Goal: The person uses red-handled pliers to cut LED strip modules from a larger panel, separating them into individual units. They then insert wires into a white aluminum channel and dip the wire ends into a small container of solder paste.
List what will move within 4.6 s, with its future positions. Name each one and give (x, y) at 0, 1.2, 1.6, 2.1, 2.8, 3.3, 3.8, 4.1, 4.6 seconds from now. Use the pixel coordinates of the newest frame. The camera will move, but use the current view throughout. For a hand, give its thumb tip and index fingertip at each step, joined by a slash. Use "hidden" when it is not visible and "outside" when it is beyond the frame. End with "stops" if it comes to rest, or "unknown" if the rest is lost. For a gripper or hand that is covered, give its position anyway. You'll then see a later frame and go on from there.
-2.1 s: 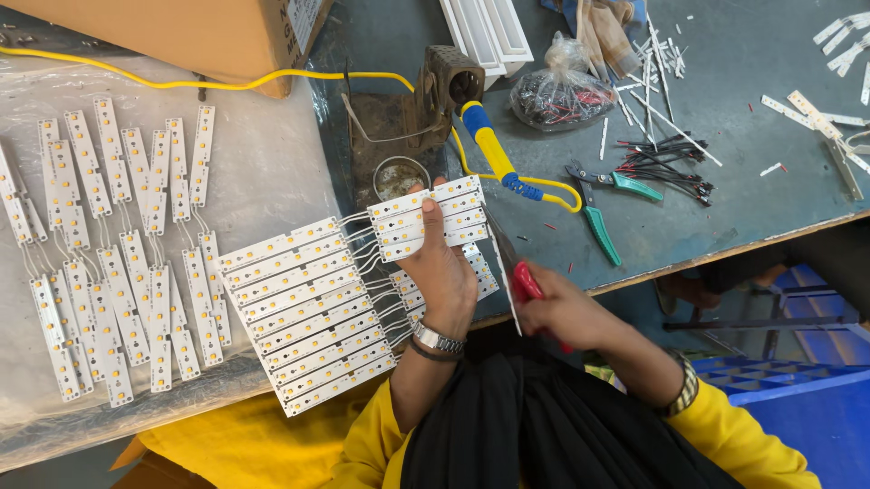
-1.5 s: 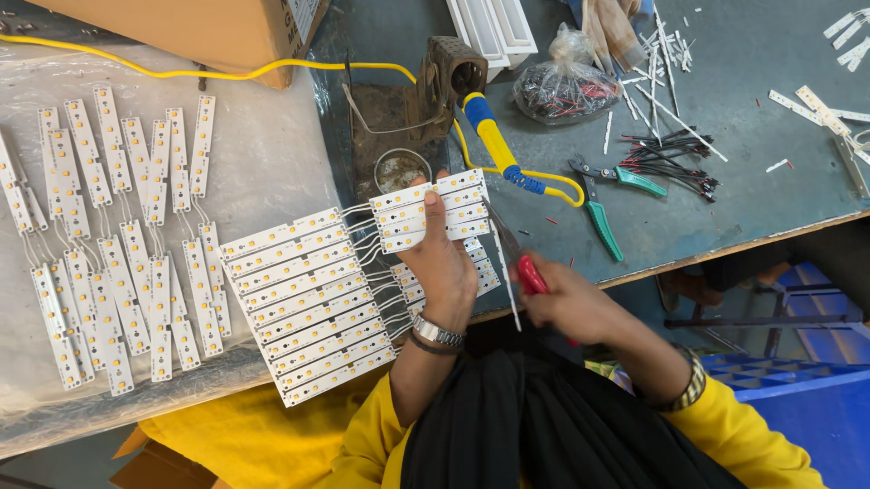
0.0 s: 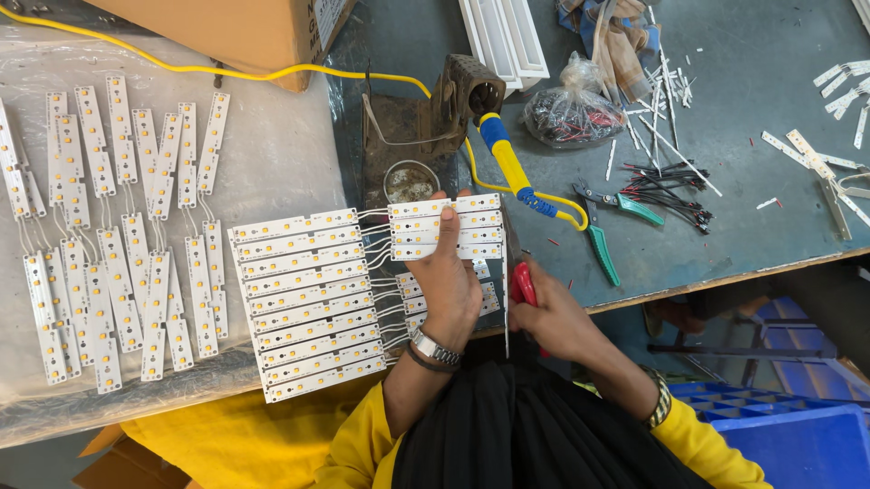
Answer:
red-handled pliers: (522, 278) (528, 266) (531, 274) (536, 272) (664, 319) (679, 208) (670, 203) (664, 199) (640, 225)
wired LED strip panel: (324, 296) (323, 293) (328, 291) (334, 288) (335, 290) (341, 301) stops
thin white panel edge strip: (506, 292) (512, 289) (520, 295) (531, 291) (674, 324) (672, 220) (681, 171) hidden hidden
left hand: (451, 213)/(441, 196) (451, 206)/(450, 196) (447, 205)/(447, 196) (449, 203)/(451, 194) (437, 201)/(443, 193) (482, 263)/(503, 261) (395, 394)/(413, 371) (338, 387)/(358, 382) (376, 396)/(376, 393)
right hand: (517, 315)/(506, 274) (530, 299)/(529, 272) (539, 320)/(513, 290) (543, 317)/(512, 286) (687, 365)/(642, 322) (678, 241)/(663, 219) unknown

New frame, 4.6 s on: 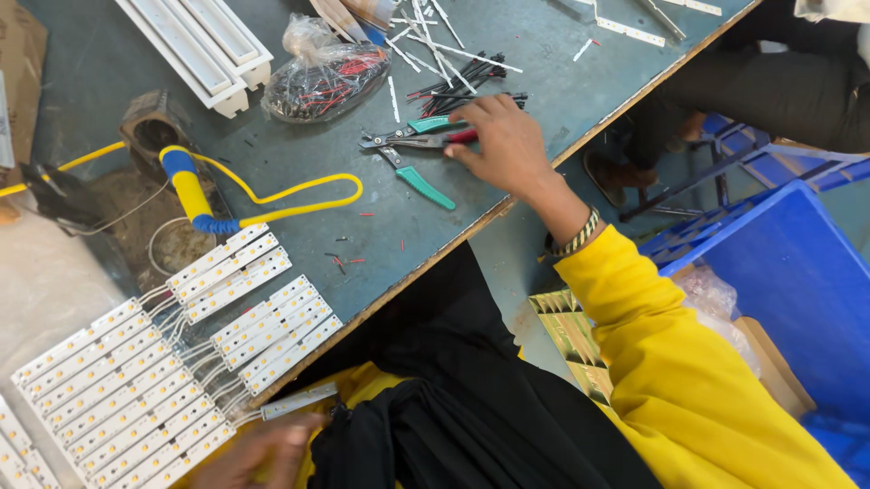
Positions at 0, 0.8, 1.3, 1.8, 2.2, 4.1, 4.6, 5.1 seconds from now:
wired LED strip panel: (143, 387) (162, 385) (169, 364) (161, 370) (119, 407) (301, 287) (319, 276) (318, 293)
left hand: (290, 427)/(296, 422) (264, 410)/(280, 398) (265, 389)/(295, 380) (241, 389)/(255, 376) (208, 442)/(218, 433) (234, 226)/(218, 209) (430, 404)/(439, 375) (347, 320)/(350, 288)
right hand: (444, 155)/(451, 123) (299, 311)/(273, 300) (240, 260)/(209, 254) (132, 298)/(92, 280) (106, 317)/(94, 303) (379, 295)/(359, 279) (392, 269)/(374, 264) (400, 289)/(382, 286)

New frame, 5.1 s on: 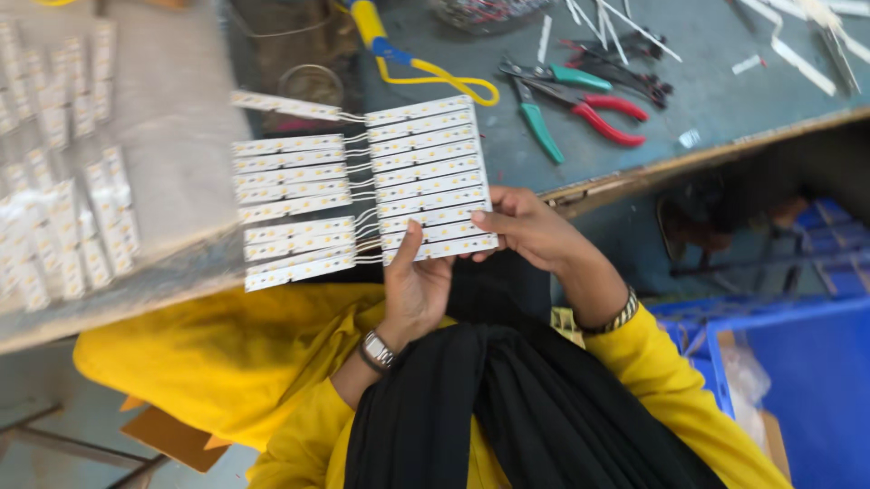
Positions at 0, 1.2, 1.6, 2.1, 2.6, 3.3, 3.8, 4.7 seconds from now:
red-handled pliers: (585, 106) (627, 249) (565, 278) (549, 286) (552, 276) (549, 279) (539, 283) (546, 280)
wired LED strip panel: (408, 181) (429, 190) (424, 192) (431, 191) (431, 188) (435, 190) (429, 187) (436, 184)
left hand: (413, 225)/(424, 200) (465, 243)/(459, 225) (455, 235)/(456, 223) (465, 239)/(465, 220) (470, 239)/(467, 218) (481, 231)/(488, 218) (465, 221)/(467, 207) (469, 219)/(477, 210)
right hand: (476, 216)/(456, 209) (663, 216)/(612, 225) (565, 335)/(539, 277) (551, 337)/(530, 284) (553, 326)/(533, 284) (546, 327)/(531, 289) (541, 334)/(520, 296) (553, 336)/(525, 294)

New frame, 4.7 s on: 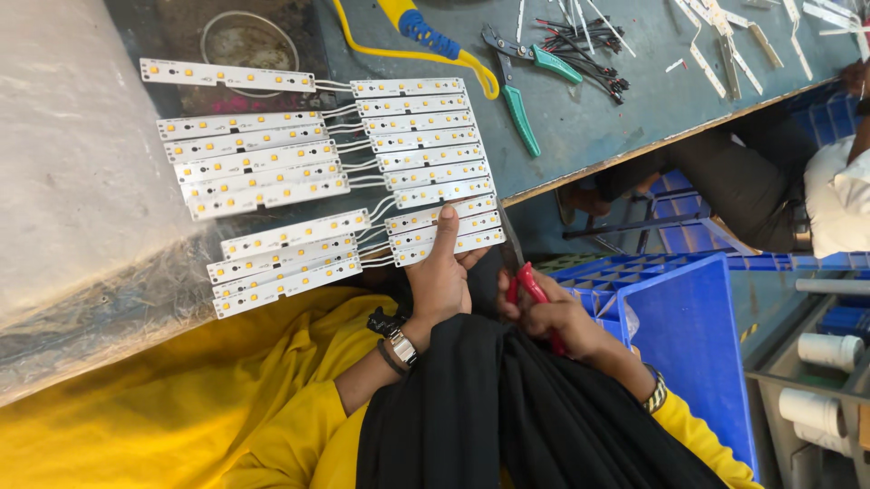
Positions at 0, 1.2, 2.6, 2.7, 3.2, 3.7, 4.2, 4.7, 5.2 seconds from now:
red-handled pliers: (523, 273) (525, 267) (499, 253) (496, 252) (515, 255) (515, 255) (526, 252) (540, 244) (480, 250)
wired LED strip panel: (405, 173) (405, 167) (381, 158) (381, 160) (394, 144) (383, 163) (392, 136) (375, 171) (382, 132)
left hand: (448, 214)/(448, 200) (443, 208)/(450, 194) (428, 203)/(427, 188) (427, 203)/(428, 187) (424, 202)/(434, 189) (427, 201)/(433, 190) (425, 203)/(429, 188) (426, 217)/(432, 204) (421, 194)/(426, 180)
right hand: (534, 327)/(501, 286) (532, 319)/(500, 278) (506, 283)/(501, 257) (505, 287)/(511, 258) (548, 302)/(502, 273) (527, 302)/(495, 268) (563, 294)/(514, 268) (580, 284)/(526, 267) (475, 288)/(470, 255)

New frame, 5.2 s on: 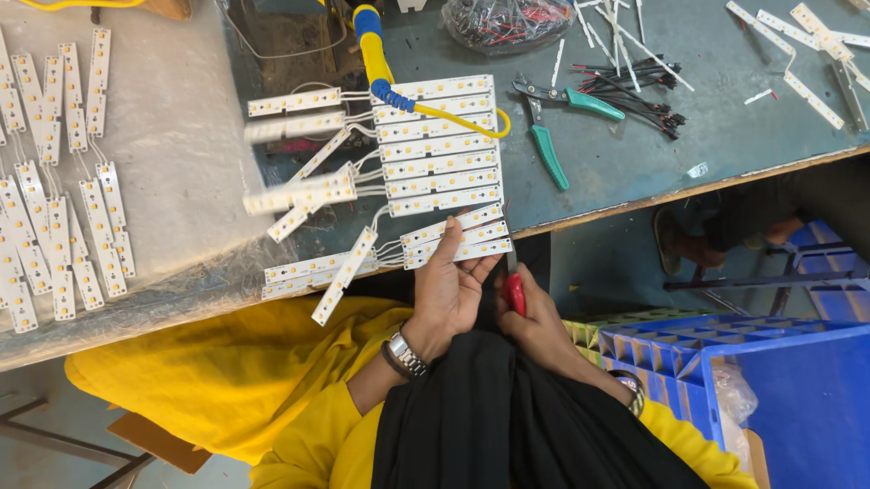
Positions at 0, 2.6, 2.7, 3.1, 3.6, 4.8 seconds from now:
red-handled pliers: (514, 283) (536, 232) (531, 237) (529, 264) (545, 283) (528, 289)
wired LED strip panel: (421, 170) (433, 115) (433, 117) (414, 153) (424, 174) (431, 200)
bunch of three wired LED strip pairs: (390, 254) hidden hidden (147, 135) stops
right hand: (505, 320)/(503, 287) (545, 273)/(520, 243) (541, 278)/(517, 247) (539, 307)/(516, 277) (552, 325)/(531, 295) (534, 338)/(504, 287)

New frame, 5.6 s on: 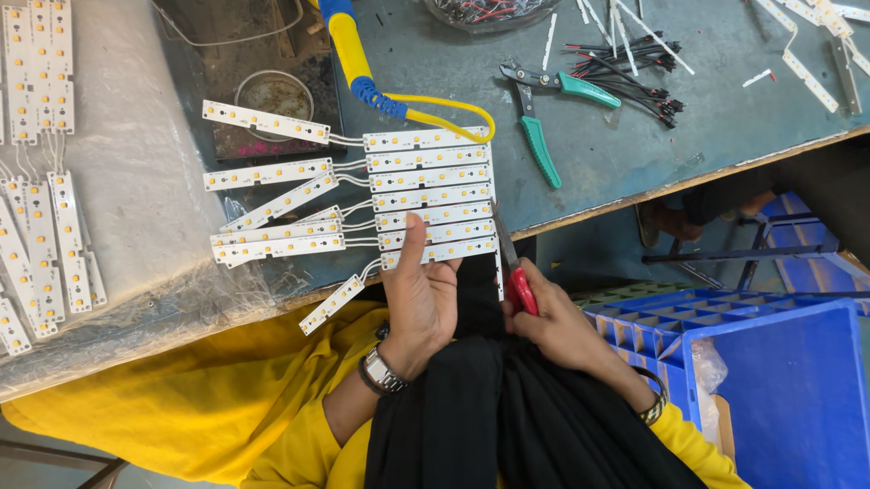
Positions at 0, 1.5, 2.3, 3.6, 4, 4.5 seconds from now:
red-handled pliers: (517, 277) (524, 292) (521, 288) (507, 270) (501, 265) (500, 257)
wired LED strip panel: (411, 198) (410, 199) (409, 196) (397, 183) (390, 183) (370, 182)
left hand: (412, 221)/(416, 197) (413, 220)/(415, 199) (402, 223)/(411, 202) (387, 207)/(401, 187) (386, 204)/(395, 187) (381, 207)/(373, 190)
right hand: (518, 321)/(505, 288) (529, 346)/(497, 294) (530, 343)/(496, 303) (519, 330)/(485, 288) (511, 314)/(493, 279) (507, 285)/(507, 255)

